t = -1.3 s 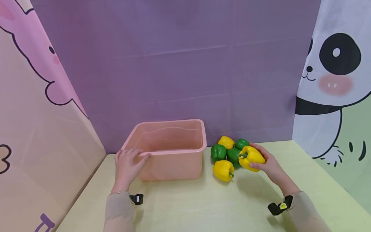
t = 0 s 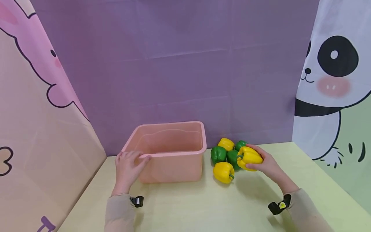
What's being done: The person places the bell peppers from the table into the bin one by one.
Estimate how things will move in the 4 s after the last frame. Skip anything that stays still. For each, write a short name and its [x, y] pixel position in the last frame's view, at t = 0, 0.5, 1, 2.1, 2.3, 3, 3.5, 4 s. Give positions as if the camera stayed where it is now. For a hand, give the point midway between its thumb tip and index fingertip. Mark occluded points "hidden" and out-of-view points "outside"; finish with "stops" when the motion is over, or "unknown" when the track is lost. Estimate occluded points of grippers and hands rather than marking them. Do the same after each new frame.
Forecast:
yellow bell pepper: [249, 159] [245, 155] [243, 154] [231, 143] [229, 141] [227, 136] [224, 133] [222, 136]
right hand: [239, 153] [235, 150] [233, 148] [221, 139] [219, 136] [217, 131] [214, 128] [212, 131]

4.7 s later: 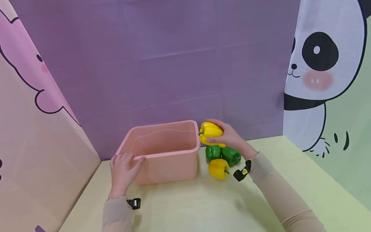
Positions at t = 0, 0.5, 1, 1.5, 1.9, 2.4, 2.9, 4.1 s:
yellow bell pepper: [211, 133] [208, 133] [201, 130] [197, 128] [193, 128] [189, 130] [188, 133] [185, 139]
right hand: [201, 130] [197, 129] [192, 127] [188, 124] [183, 125] [179, 126] [178, 130] [175, 136]

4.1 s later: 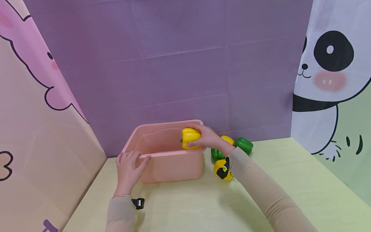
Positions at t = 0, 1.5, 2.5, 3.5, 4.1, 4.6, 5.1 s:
yellow bell pepper: [191, 139] [187, 143] [185, 146] hidden hidden hidden hidden
right hand: [181, 135] [176, 141] [176, 145] [178, 146] [180, 142] [193, 135] [212, 141]

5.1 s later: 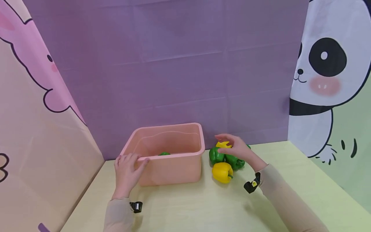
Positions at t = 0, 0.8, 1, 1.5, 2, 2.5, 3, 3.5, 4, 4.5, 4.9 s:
yellow bell pepper: [222, 173] [221, 173] [221, 173] [221, 173] [220, 173] [222, 171] [221, 164] [221, 155] [220, 146] [218, 141] [216, 138]
right hand: [210, 143] [211, 164] [210, 167] [209, 170] [209, 171] [210, 167] [210, 161] [210, 152] [209, 143] [207, 138] [205, 133]

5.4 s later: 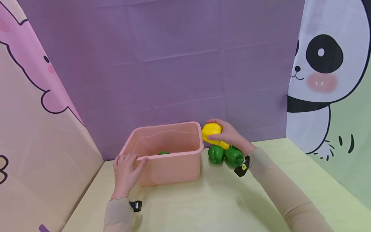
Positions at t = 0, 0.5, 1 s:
yellow bell pepper: [212, 133] [207, 130] [205, 127]
right hand: [202, 129] [197, 127] [195, 124]

